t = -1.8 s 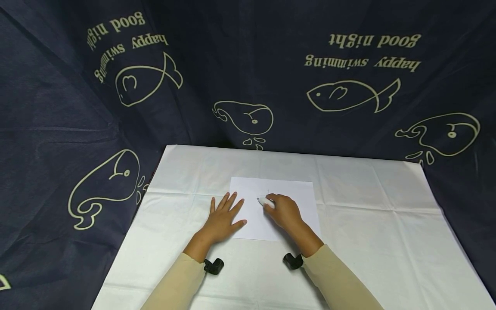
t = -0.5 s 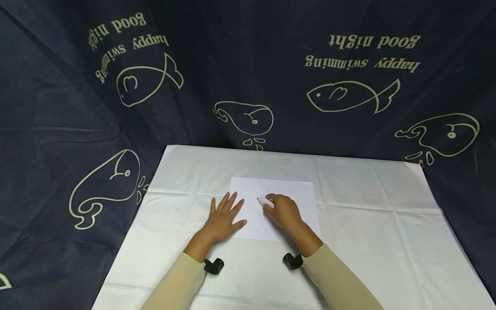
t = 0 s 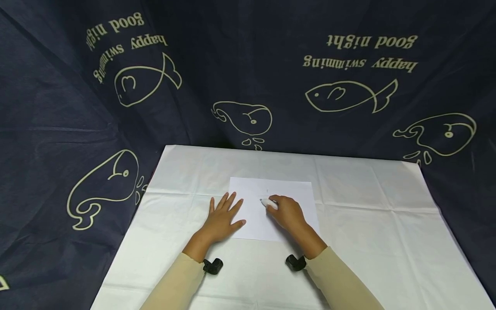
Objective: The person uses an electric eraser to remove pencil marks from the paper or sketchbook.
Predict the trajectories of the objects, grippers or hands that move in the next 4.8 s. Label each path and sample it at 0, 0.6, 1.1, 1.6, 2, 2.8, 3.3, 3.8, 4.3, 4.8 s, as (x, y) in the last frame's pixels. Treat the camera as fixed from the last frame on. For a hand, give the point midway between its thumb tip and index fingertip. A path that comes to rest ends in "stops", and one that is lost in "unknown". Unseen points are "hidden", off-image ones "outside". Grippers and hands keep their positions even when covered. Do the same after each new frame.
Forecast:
white electric eraser: (269, 203) (271, 202) (278, 200) (287, 201) (291, 202) stops
right hand: (273, 204) (275, 203) (281, 201) (290, 202) (295, 202) stops

